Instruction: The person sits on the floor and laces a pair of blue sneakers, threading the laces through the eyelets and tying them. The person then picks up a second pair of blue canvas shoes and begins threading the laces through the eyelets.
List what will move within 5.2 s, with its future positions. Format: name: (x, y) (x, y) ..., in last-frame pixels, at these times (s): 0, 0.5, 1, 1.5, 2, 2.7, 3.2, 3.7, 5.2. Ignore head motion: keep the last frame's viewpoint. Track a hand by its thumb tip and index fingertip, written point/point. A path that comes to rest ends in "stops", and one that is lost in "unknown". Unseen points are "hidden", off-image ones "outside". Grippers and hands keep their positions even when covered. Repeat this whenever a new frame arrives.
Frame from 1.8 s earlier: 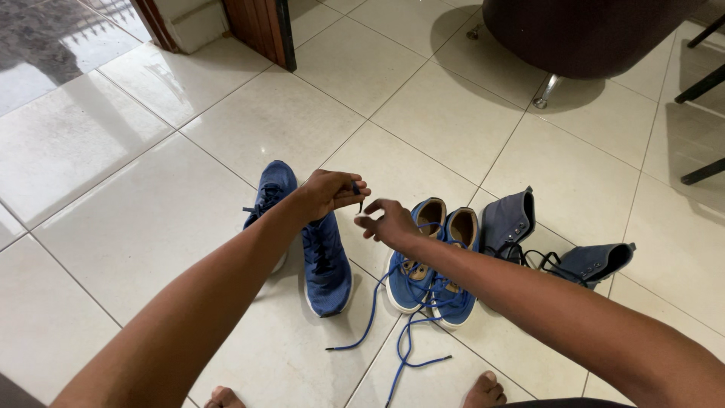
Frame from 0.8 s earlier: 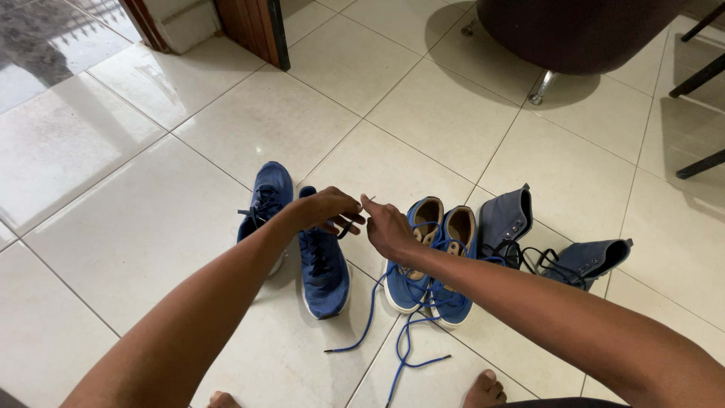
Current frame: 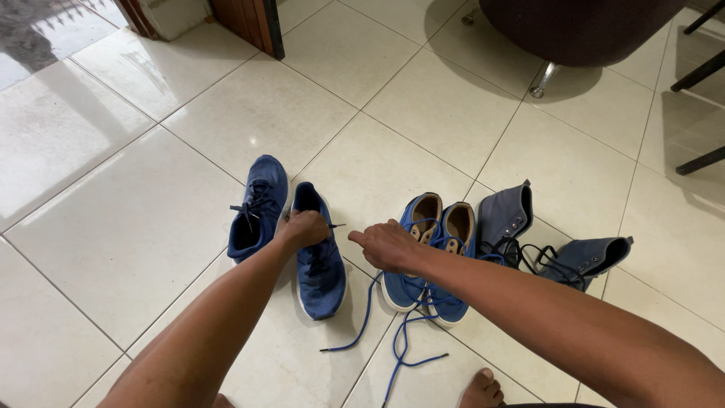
blue running sneaker: (318, 258) (332, 277) (333, 270) (334, 273) (338, 277) (343, 271) (355, 283) stops
dark navy shoelace: (323, 232) (345, 243) (344, 241) (344, 247) (347, 251) (347, 247) (345, 259) (338, 262) (338, 260)
left hand: (323, 235)/(322, 235) (351, 242)/(350, 239) (344, 224)/(348, 224) (339, 247)/(346, 246) (343, 250)/(350, 249) (341, 245)/(348, 242) (340, 255)/(344, 248) (333, 257)/(332, 250) (331, 253)/(334, 251)
right hand: (370, 249)/(353, 238) (363, 266)/(357, 246) (358, 255)/(355, 244) (362, 253)/(355, 250) (362, 252)/(358, 247) (360, 244)/(360, 240) (358, 258)/(359, 250) (359, 273)/(343, 255) (359, 283)/(344, 251)

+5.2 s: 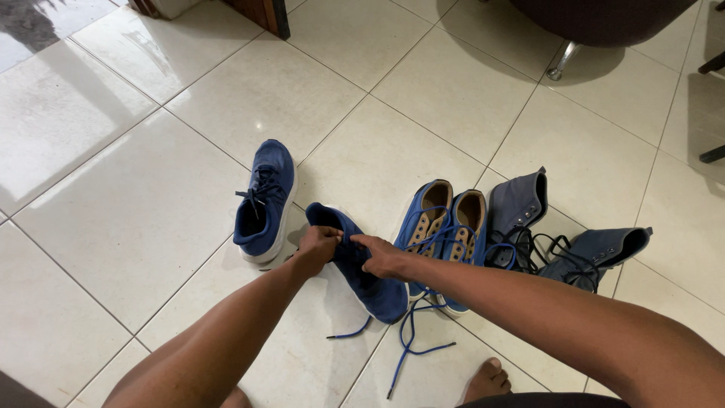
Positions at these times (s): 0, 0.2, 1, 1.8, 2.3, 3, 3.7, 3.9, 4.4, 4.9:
blue running sneaker: (361, 266) (361, 266) (363, 266) (364, 266) (364, 262) (365, 260) (363, 273) (337, 272) (341, 253) (345, 292)
dark navy shoelace: (346, 246) (346, 245) (348, 240) (345, 244) (377, 220) (388, 212) (359, 244) (340, 252) (344, 245) (344, 273)
left hand: (339, 239)/(341, 236) (340, 238)/(342, 235) (344, 235)/(343, 231) (327, 229)/(336, 227) (324, 250)/(334, 235) (336, 252)/(317, 208) (305, 221)/(305, 226) (293, 218)/(296, 221) (288, 278)/(297, 283) (269, 236)/(281, 240)
right hand: (367, 269)/(352, 237) (365, 271)/(352, 238) (355, 236)/(357, 227) (353, 232)/(359, 234) (427, 188)/(428, 211) (490, 162)/(481, 176) (425, 212)/(443, 223) (431, 217)/(455, 222) (392, 288)/(395, 295) (430, 226)/(423, 232)

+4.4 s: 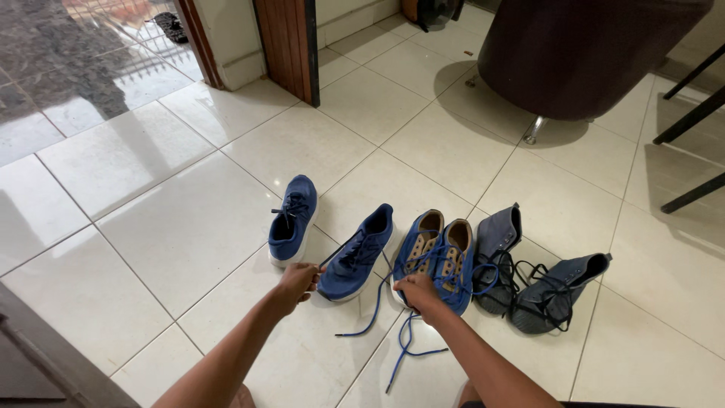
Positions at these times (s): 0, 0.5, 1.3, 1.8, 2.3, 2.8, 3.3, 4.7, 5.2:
blue running sneaker: (357, 256) (362, 270) (356, 294) (356, 294) (356, 294) (358, 287) (358, 287) (361, 295) (359, 304)
dark navy shoelace: (360, 247) (362, 252) (352, 270) (351, 280) (357, 277) (358, 274) (361, 264) (360, 278) (358, 289)
left hand: (317, 268)/(323, 273) (314, 219)/(321, 224) (298, 254)/(305, 255) (298, 314)/(294, 308) (334, 282)/(320, 265) (348, 265)/(347, 274) (346, 243)/(351, 249) (352, 273)/(359, 289) (355, 286)/(355, 303)
right hand: (397, 285)/(399, 291) (424, 222)/(420, 227) (426, 274)/(427, 282) (408, 296)/(414, 290) (376, 290)/(385, 272) (374, 257)/(375, 273) (376, 243)/(369, 251) (364, 275)/(354, 266) (362, 293)/(346, 285)

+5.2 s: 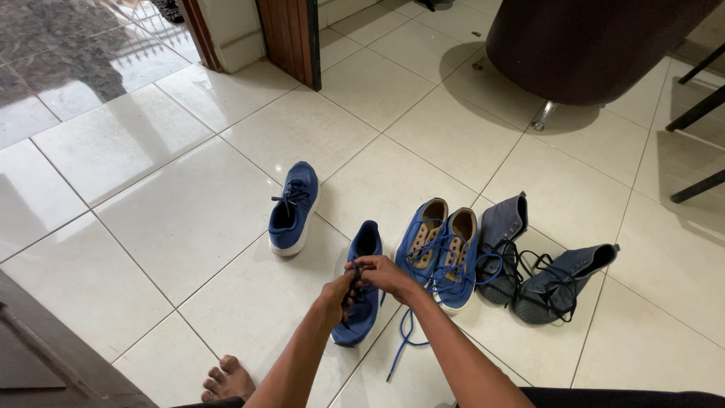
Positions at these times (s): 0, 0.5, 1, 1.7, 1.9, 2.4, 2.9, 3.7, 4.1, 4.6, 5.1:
dark navy shoelace: (358, 272) (367, 262) (370, 245) (366, 239) (369, 240) (371, 237) (374, 212) (375, 208) (376, 208) (371, 241) (363, 273)
left hand: (355, 269)/(355, 286) (342, 263)/(347, 267) (350, 248)/(352, 255) (363, 238)/(367, 244) (366, 236)/(371, 245) (362, 227)/(367, 228) (374, 199)/(379, 199) (373, 199)/(371, 192) (371, 195)/(370, 190) (348, 196)/(350, 199) (333, 279)/(321, 275)
right hand: (362, 276)/(346, 268) (389, 253)/(389, 257) (391, 224)/(382, 228) (367, 227)/(367, 230) (370, 236)/(371, 258) (382, 228)/(382, 234) (387, 198)/(381, 205) (378, 196)/(374, 199) (375, 200)/(375, 198) (389, 205)/(389, 211) (403, 288)/(413, 284)

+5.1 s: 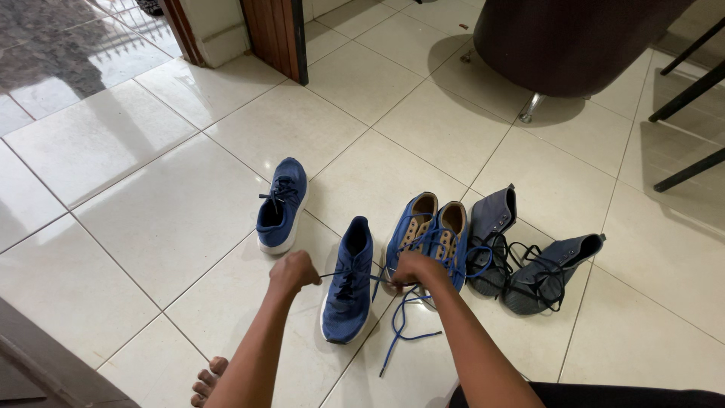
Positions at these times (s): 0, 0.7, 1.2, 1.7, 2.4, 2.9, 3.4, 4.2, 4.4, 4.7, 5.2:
dark navy shoelace: (351, 273) (353, 246) (349, 257) (349, 262) (354, 261) (353, 263) (353, 262) (355, 269) (355, 272) (354, 267) (358, 252)
left hand: (320, 281)/(308, 277) (306, 239)/(312, 248) (269, 253)/(275, 254) (276, 269)/(281, 272) (326, 255)/(328, 244) (341, 261)/(344, 247) (334, 256)/(336, 254) (336, 268)/(337, 273) (343, 263)/(345, 271) (340, 250)/(345, 255) (347, 243)/(352, 243)
right hand: (391, 287)/(402, 283) (393, 240)/(401, 250) (420, 248)/(424, 260) (419, 260)/(420, 268) (376, 267)/(375, 261) (359, 267)/(366, 263) (365, 259)/(369, 259) (375, 260)/(374, 260) (375, 263)/(373, 270) (374, 257)/(372, 263) (369, 246)/(366, 252)

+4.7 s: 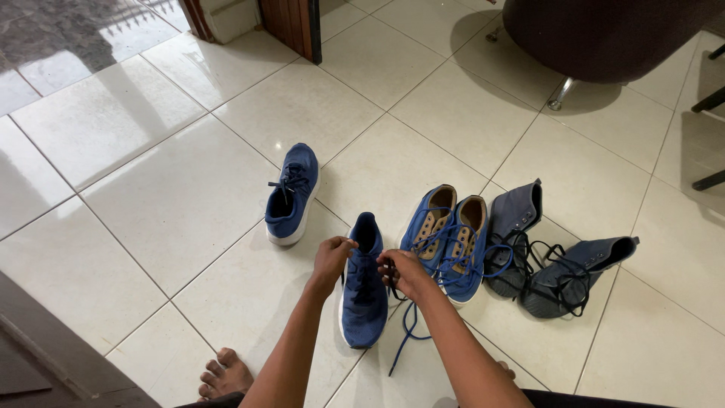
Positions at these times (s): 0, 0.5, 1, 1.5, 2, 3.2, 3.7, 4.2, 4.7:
dark navy shoelace: (365, 261) (370, 246) (368, 254) (371, 255) (371, 254) (369, 258) (368, 256) (363, 252) (360, 254)
left hand: (351, 243)/(356, 248) (358, 237)/(364, 237) (362, 255)/(362, 246) (368, 252)/(366, 250) (370, 256)/(361, 251) (365, 255)/(361, 255) (363, 248)/(360, 253) (330, 249)/(328, 255) (325, 256)/(323, 261)
right hand: (386, 252)/(384, 258) (382, 240)/(378, 247) (374, 254)/(370, 249) (375, 252)/(377, 251) (373, 257)/(375, 241) (368, 264)/(372, 254) (370, 255)/(376, 252) (400, 247)/(404, 251) (400, 249)/(403, 257)

